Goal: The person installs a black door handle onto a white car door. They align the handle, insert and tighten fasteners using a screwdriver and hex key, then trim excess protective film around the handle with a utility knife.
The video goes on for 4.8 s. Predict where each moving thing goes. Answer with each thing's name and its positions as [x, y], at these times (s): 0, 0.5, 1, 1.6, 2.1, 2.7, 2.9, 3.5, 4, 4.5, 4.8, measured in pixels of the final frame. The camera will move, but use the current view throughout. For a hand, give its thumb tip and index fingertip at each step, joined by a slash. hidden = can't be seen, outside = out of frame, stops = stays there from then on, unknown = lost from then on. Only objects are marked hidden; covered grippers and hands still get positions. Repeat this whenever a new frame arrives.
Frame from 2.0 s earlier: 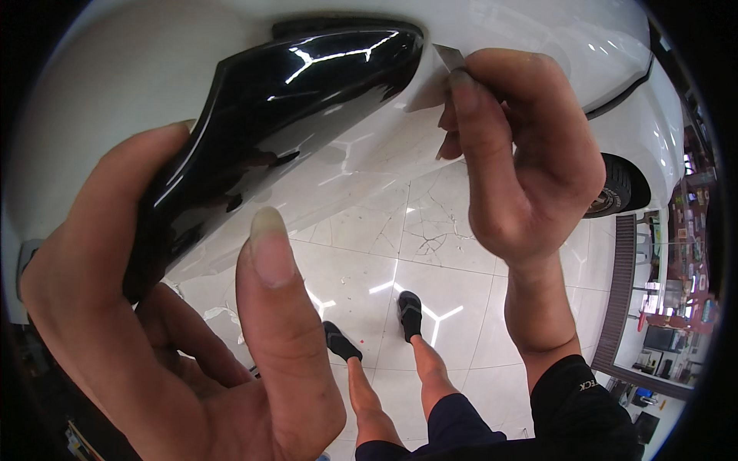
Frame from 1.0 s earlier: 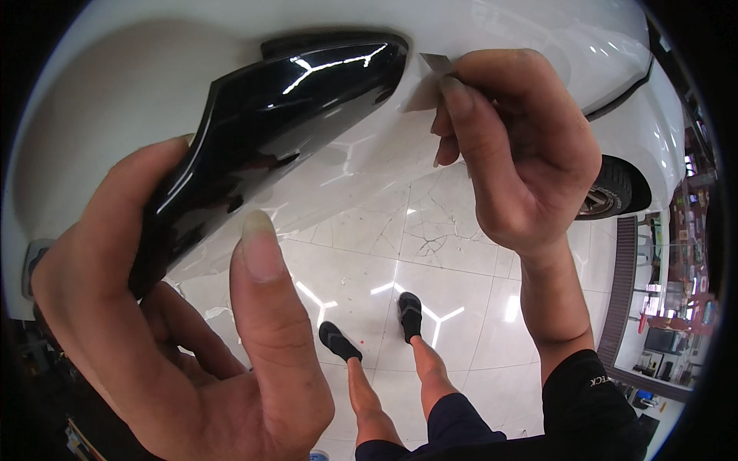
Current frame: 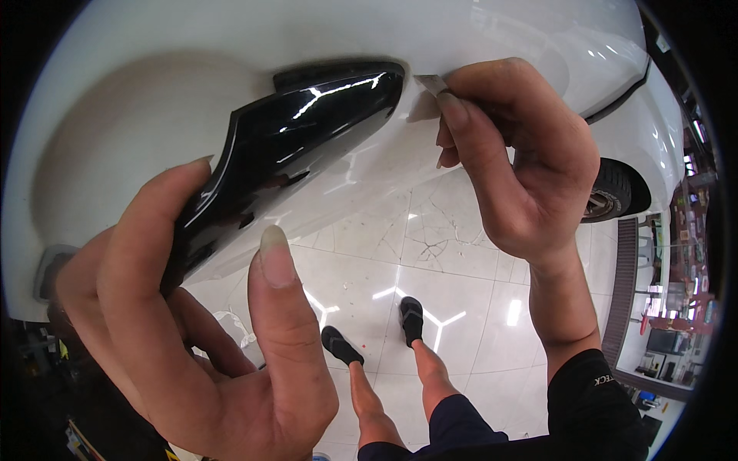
utility knife with dark handle: [436, 85] [433, 87] [474, 123] [478, 122] [474, 122] [481, 128] [483, 135] [462, 281] outside hidden hidden
glossy black car door handle: [251, 175] [242, 179] [234, 186] [233, 188] [230, 191] [239, 191] [234, 196] [194, 208] stops
left hand: [228, 246]/[164, 177] [220, 245]/[153, 177] [214, 244]/[148, 182] [235, 231]/[183, 173] [227, 231]/[178, 175] [245, 235]/[190, 172] [238, 238]/[188, 173] [215, 308]/[123, 238] outside/[342, 453] outside outside
right hand: [452, 105]/[444, 95] [456, 102]/[437, 91] [448, 110]/[433, 94] [452, 112]/[436, 99] [444, 106]/[431, 97] [450, 112]/[432, 98] [448, 114]/[432, 98] [460, 232]/[443, 215] outside [329, 294]/[335, 285] [434, 127]/[429, 110]

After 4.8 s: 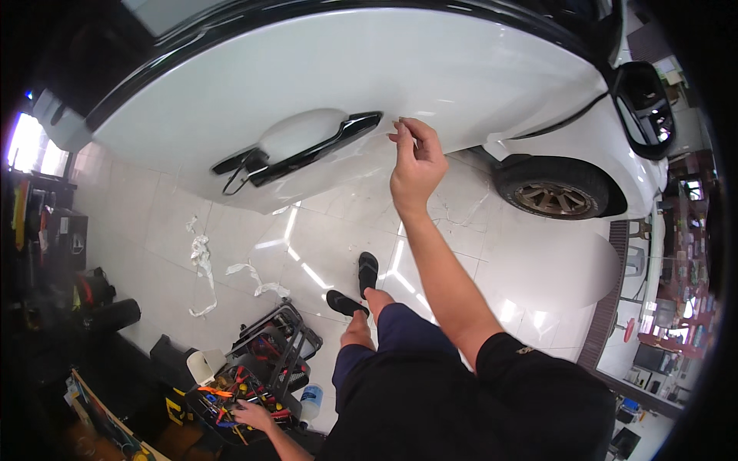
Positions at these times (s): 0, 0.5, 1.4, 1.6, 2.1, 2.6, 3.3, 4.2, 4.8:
glossy black car door handle: [311, 152] [311, 152] [332, 147] [327, 149] [325, 153] [325, 156] [320, 155] [314, 161] [325, 138]
left hand: [237, 399]/[232, 404] [310, 168]/[315, 147] [321, 162]/[327, 141] [321, 163]/[325, 141] [309, 171]/[321, 141] [312, 176]/[321, 142] [317, 173]/[319, 142] [314, 171]/[315, 146] [358, 149]/[365, 117]
right hand: [402, 127]/[401, 121] [382, 125]/[386, 118] [388, 121]/[392, 115] [387, 125]/[391, 117] [386, 121]/[389, 117] [388, 125]/[391, 121] [374, 130]/[383, 121] [380, 138]/[382, 119] [375, 141]/[375, 125]

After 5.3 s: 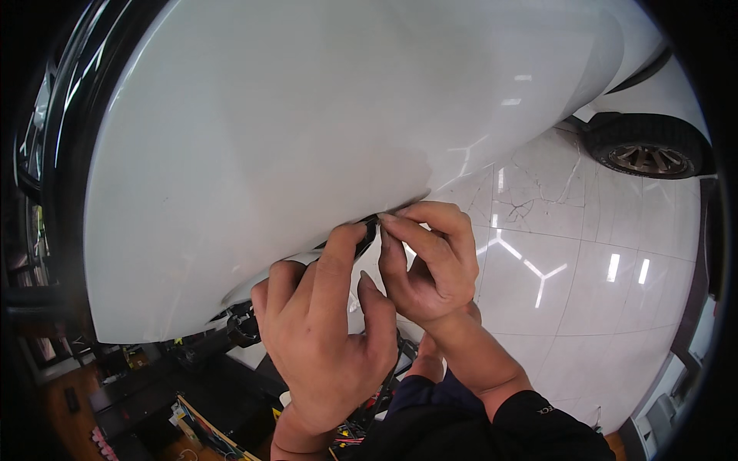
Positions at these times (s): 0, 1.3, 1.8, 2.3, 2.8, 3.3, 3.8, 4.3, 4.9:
glossy black car door handle: [360, 244] [322, 262] [325, 260] stops
left hand: [356, 287]/[353, 228] [353, 297]/[357, 222] [361, 298]/[363, 219] [361, 295]/[365, 216] [363, 297]/[368, 217] [350, 300]/[361, 227] [362, 299]/[363, 219] [351, 303]/[363, 223] [362, 295]/[362, 218]
right hand: [385, 231]/[387, 218] [396, 218]/[391, 214] [401, 213]/[403, 208] [402, 212]/[405, 206] [407, 211]/[406, 205] [404, 220]/[401, 212] [399, 225]/[402, 216] [393, 223]/[394, 211] [393, 222]/[394, 213]

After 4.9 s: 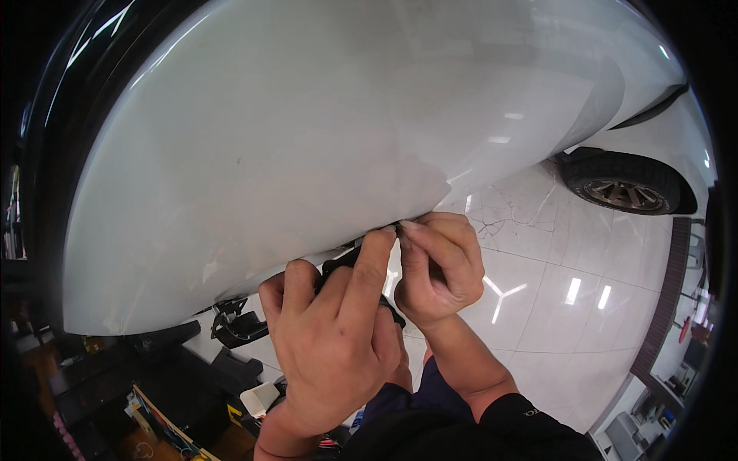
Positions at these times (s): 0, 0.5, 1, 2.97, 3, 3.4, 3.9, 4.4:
glossy black car door handle: [336, 265] [335, 265] [327, 266] [301, 318] [314, 299] [348, 244] [366, 243] [370, 241]
left hand: [364, 302]/[378, 225] [349, 306]/[375, 229] [351, 307]/[368, 227] [344, 347]/[329, 325] [354, 319]/[340, 287] [384, 280]/[375, 222] [382, 299]/[383, 229] [388, 299]/[388, 230]
right hand: [396, 232]/[404, 223] [400, 234]/[406, 225] [399, 228]/[399, 225] [450, 215]/[447, 203] [439, 210]/[437, 196] [434, 200]/[433, 188] [447, 193]/[451, 189] [449, 190]/[449, 183]

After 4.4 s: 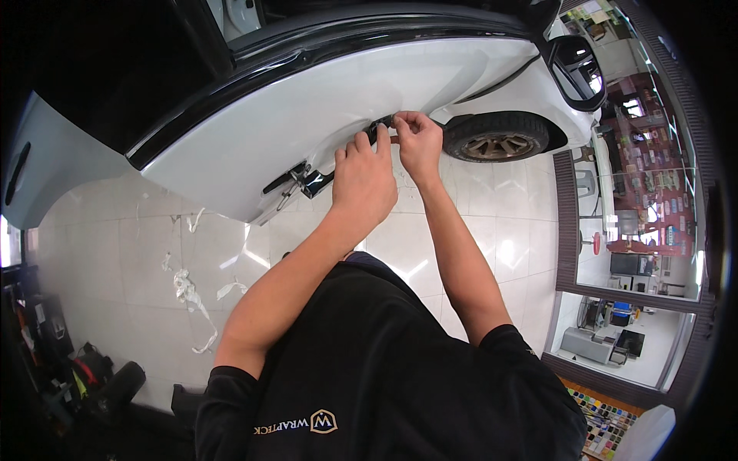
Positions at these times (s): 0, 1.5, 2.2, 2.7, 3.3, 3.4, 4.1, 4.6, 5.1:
glossy black car door handle: [367, 138] [366, 135] [369, 134] [369, 133] [366, 137] [366, 139] [344, 151] [348, 158] [331, 165]
left hand: [379, 172]/[377, 129] [380, 172]/[377, 128] [380, 173]/[379, 127] [381, 174]/[377, 128] [371, 176]/[373, 128] [369, 176]/[373, 128] [373, 166]/[374, 123] [381, 171]/[377, 125] [384, 155]/[372, 121]
right hand: [396, 115]/[393, 116] [401, 118]/[398, 116] [398, 116]/[395, 116] [399, 118]/[395, 117] [390, 124]/[388, 120] [390, 124]/[388, 120] [371, 140]/[375, 128] [384, 143]/[388, 133] [392, 138]/[387, 128]

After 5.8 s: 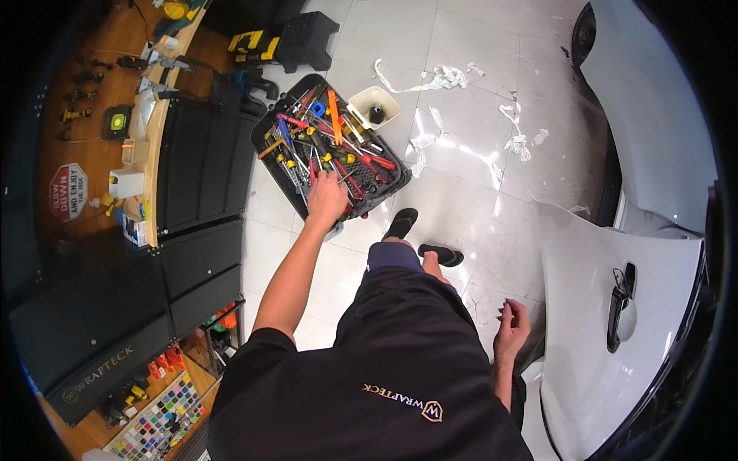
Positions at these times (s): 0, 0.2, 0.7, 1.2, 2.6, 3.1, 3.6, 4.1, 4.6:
hook pick with red and black handle: hidden hidden hidden hidden [278, 113] [286, 112] [253, 133] [518, 263] [560, 363]
left hand: [343, 186]/[338, 180] [341, 191]/[335, 182] [358, 195]/[352, 196] [370, 167]/[368, 175] [282, 112]/[277, 117] [295, 109]/[280, 127] [255, 125]/[254, 133] [486, 246]/[502, 252] [601, 340]/[611, 339]
right hand: [508, 306]/[508, 300] [514, 296]/[513, 291] [481, 302]/[481, 298] [479, 311]/[480, 308] [474, 336]/[473, 335] [478, 346]/[477, 346] [483, 330]/[483, 330] [516, 294]/[529, 260] [557, 363]/[560, 361]

